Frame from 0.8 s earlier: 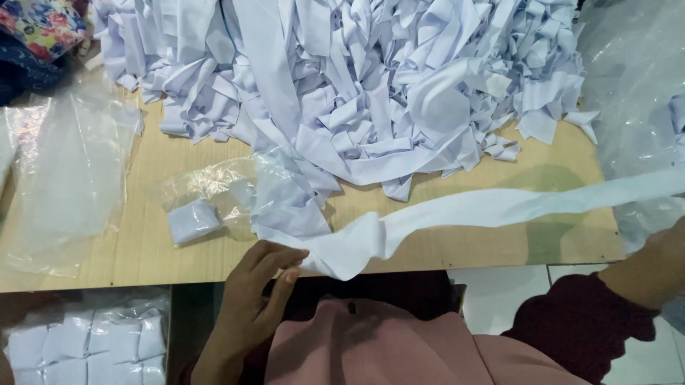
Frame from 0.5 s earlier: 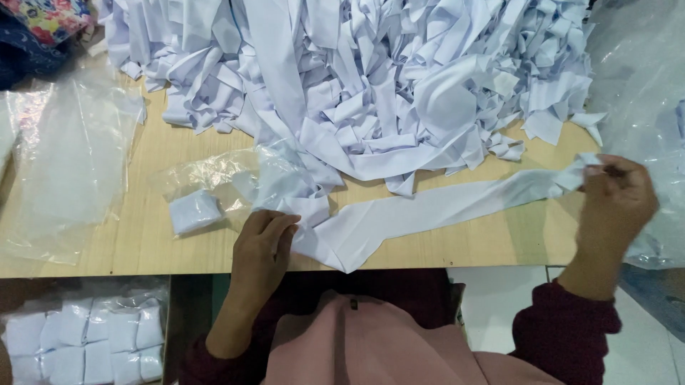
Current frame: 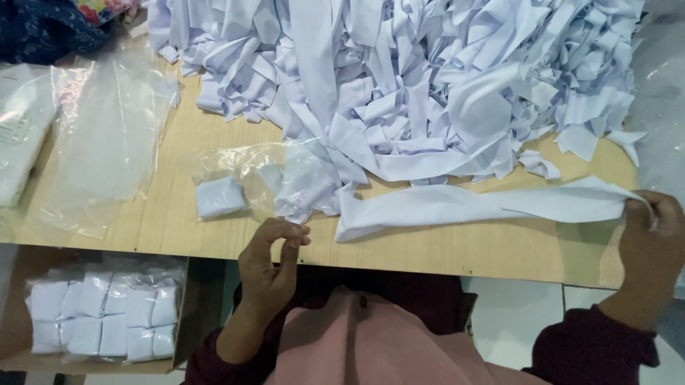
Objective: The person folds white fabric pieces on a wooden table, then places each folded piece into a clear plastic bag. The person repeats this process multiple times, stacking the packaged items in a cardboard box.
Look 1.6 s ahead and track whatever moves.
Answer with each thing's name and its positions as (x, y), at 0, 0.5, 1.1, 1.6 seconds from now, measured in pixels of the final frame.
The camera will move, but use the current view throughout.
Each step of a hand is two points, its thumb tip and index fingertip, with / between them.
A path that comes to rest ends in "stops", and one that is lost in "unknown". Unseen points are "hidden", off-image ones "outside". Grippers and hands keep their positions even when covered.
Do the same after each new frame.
long white fabric strip: (487, 205) (482, 211) (476, 229) (476, 237)
left hand: (292, 240)/(297, 234) (347, 202)/(346, 200) (315, 214)/(304, 191) (314, 243)/(321, 233)
right hand: (636, 205)/(633, 200) (513, 221)/(514, 214) (529, 203)/(536, 191) (623, 246)/(620, 233)

